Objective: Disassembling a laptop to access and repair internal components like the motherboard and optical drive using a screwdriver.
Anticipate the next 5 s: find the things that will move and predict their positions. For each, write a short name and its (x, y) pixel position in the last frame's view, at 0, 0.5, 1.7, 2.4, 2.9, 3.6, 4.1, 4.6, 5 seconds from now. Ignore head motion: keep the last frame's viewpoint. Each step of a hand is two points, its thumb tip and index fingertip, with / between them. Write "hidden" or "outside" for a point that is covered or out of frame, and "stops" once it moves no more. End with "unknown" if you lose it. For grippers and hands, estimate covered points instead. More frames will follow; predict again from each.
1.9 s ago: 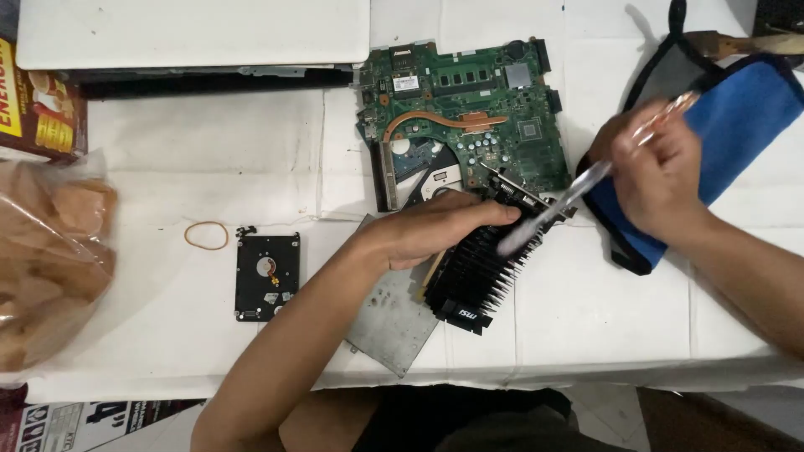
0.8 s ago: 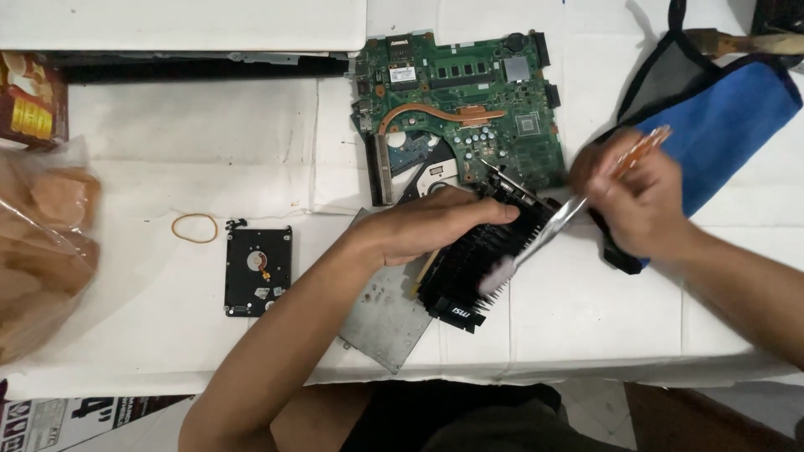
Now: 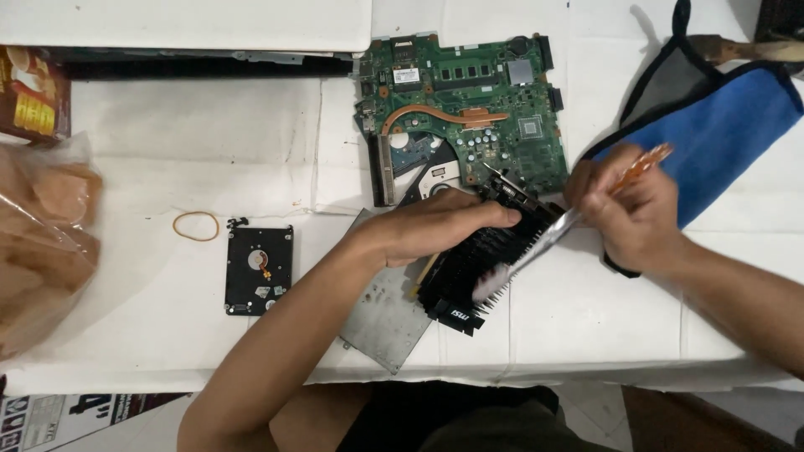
black MSI graphics card: (480, 261) (486, 266) (526, 327) (516, 290) (331, 250) (292, 178) (285, 173) stops
clear toothbrush: (568, 222) (619, 93) (505, 183) (491, 178) (479, 178) (491, 177) (485, 169) (508, 185) (505, 185)
optical drive with open tray: (394, 281) (394, 281) (394, 281) (394, 281) (394, 281) (394, 281) (394, 281) (445, 275) (436, 289)
green laptop motherboard: (462, 112) (462, 112) (462, 112) (462, 112) (462, 112) (462, 112) (466, 108) (476, 124) (474, 129)
left hand: (508, 213)/(521, 217) (534, 226)/(493, 229) (588, 407)/(517, 306) (587, 349)/(505, 280) (393, 316)/(309, 276) (265, 163)/(243, 152) (418, 207)/(372, 133) (458, 284)/(398, 187) (458, 327)/(401, 235)
right hand: (587, 200)/(596, 199) (682, 63)/(680, 76) (579, 187)/(538, 180) (534, 334)/(509, 242) (525, 286)/(506, 261) (541, 226)/(526, 237) (532, 205)/(522, 162) (542, 202)/(553, 181) (541, 205)/(551, 184)

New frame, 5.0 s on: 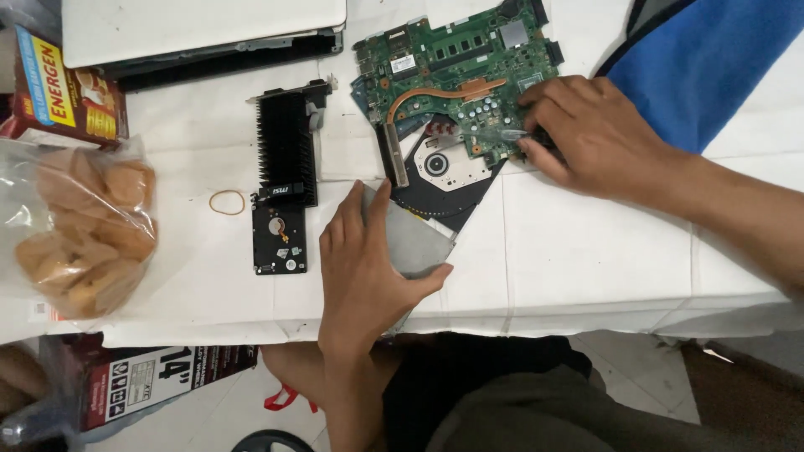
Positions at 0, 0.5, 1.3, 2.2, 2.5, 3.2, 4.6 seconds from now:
clear toothbrush: (487, 132) (494, 131) (554, 129) (521, 144) (508, 173) (496, 221) (520, 165)
optical drive with open tray: (412, 226) (437, 231) (420, 228) (433, 259) (431, 250) (416, 257) (434, 243)
green laptop motherboard: (459, 83) (470, 85) (461, 54) (436, 99) stops
left hand: (448, 268)/(386, 184) (462, 260)/(395, 192) (466, 246)/(393, 182) (444, 311)/(469, 236) (452, 307)/(462, 229) (491, 299)/(437, 222) (494, 297)/(445, 221)
right hand: (524, 146)/(534, 125) (530, 132)/(531, 114) (537, 98)/(548, 80) (514, 162)/(522, 117) (536, 157)/(515, 136) (518, 219)/(500, 202) (539, 158)/(526, 142)

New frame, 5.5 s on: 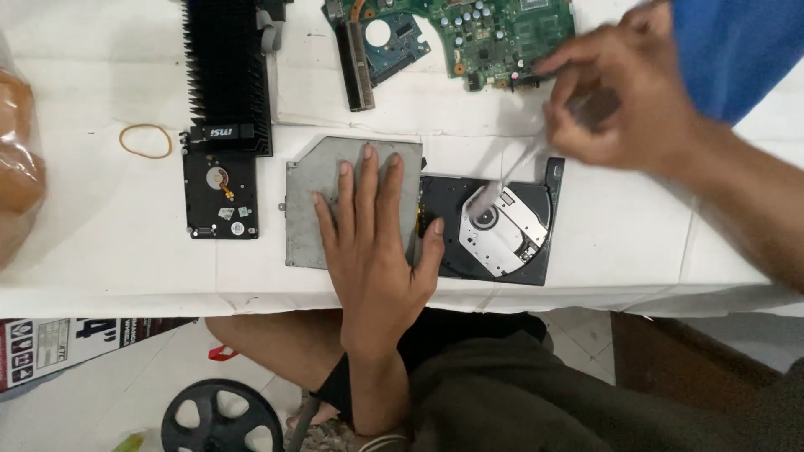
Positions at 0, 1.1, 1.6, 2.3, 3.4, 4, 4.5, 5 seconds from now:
clear toothbrush: (528, 153) (543, 172) (522, 210) (525, 166) (544, 135) (538, 143) (530, 144) (527, 170)
left hand: (436, 219)/(400, 161) (456, 212)/(398, 160) (426, 200)/(395, 155) (426, 198)/(398, 151) (436, 202)/(398, 157) outside outside outside
right hand: (542, 101)/(541, 70) (571, 97)/(550, 121) (537, 156)/(525, 168) (554, 110)/(533, 114) (582, 60)/(553, 78) (568, 80)/(544, 96) (559, 85)/(533, 92) unknown

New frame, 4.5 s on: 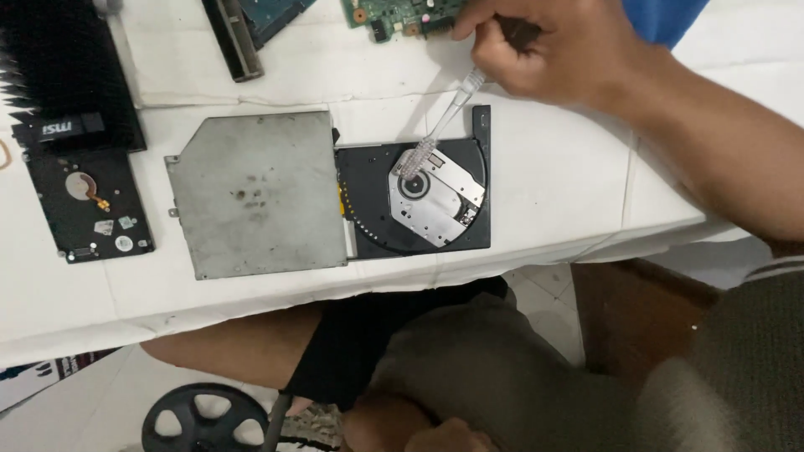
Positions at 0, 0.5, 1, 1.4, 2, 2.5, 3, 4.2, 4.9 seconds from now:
clear toothbrush: (462, 98) (461, 128) (460, 158) (479, 116) (474, 120) (477, 126) (474, 170) (471, 86) (453, 136)
optical drive with open tray: (334, 195) (334, 195) (338, 196) (349, 192) stops
left hand: (528, 446)/outside outside (470, 292)/(431, 263) (424, 254)/(421, 251) (418, 240)/(416, 242) stops

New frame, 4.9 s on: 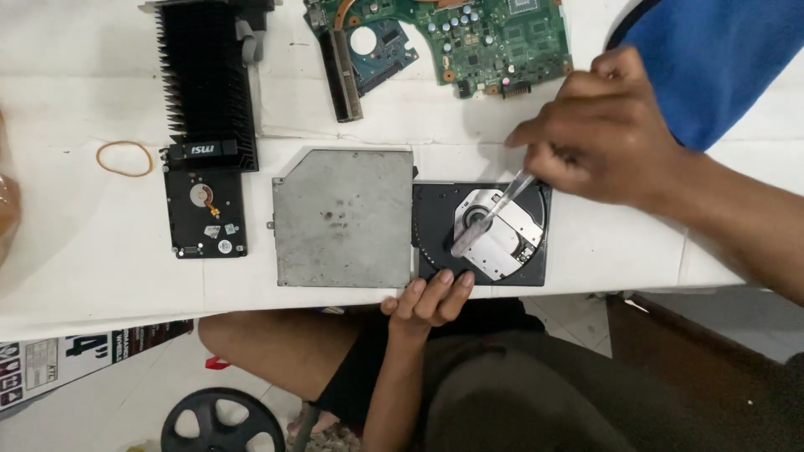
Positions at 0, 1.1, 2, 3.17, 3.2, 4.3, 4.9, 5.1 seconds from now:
clear toothbrush: (513, 190) (522, 160) (522, 177) (536, 182) (534, 186) (526, 213) (524, 232) (535, 183)
right hand: (540, 116)/(525, 125) (563, 88)/(537, 104) (559, 110)/(538, 118) (548, 121)/(540, 134) (550, 115)/(543, 127) (540, 147)/(531, 161) (540, 162)/(530, 177) (551, 123)/(539, 144)

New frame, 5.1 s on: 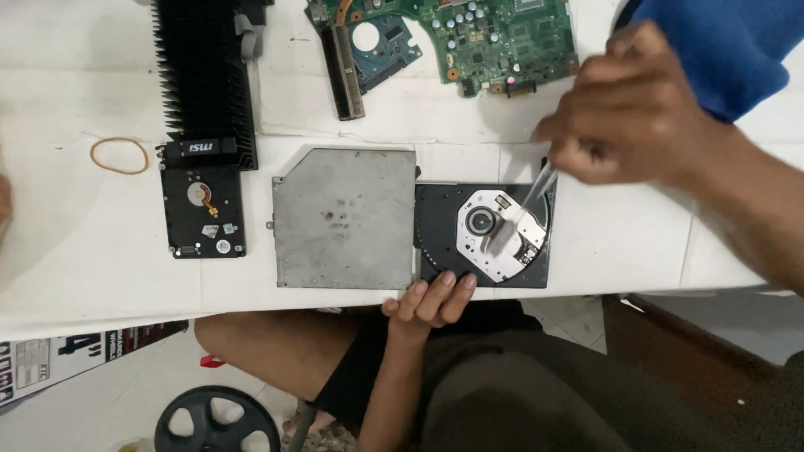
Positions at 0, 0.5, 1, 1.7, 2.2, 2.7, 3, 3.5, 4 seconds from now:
clear toothbrush: (538, 186) (540, 189) (528, 236) (540, 176) (532, 219) (524, 235) (525, 237) (537, 182) (539, 176)
right hand: (555, 126)/(541, 146) (553, 136)/(542, 153) (531, 169)/(525, 182) (557, 125)/(546, 144) (535, 160)/(526, 175) (540, 164)/(530, 180) (541, 169)/(529, 183) (551, 126)/(543, 141) (557, 127)/(545, 147)

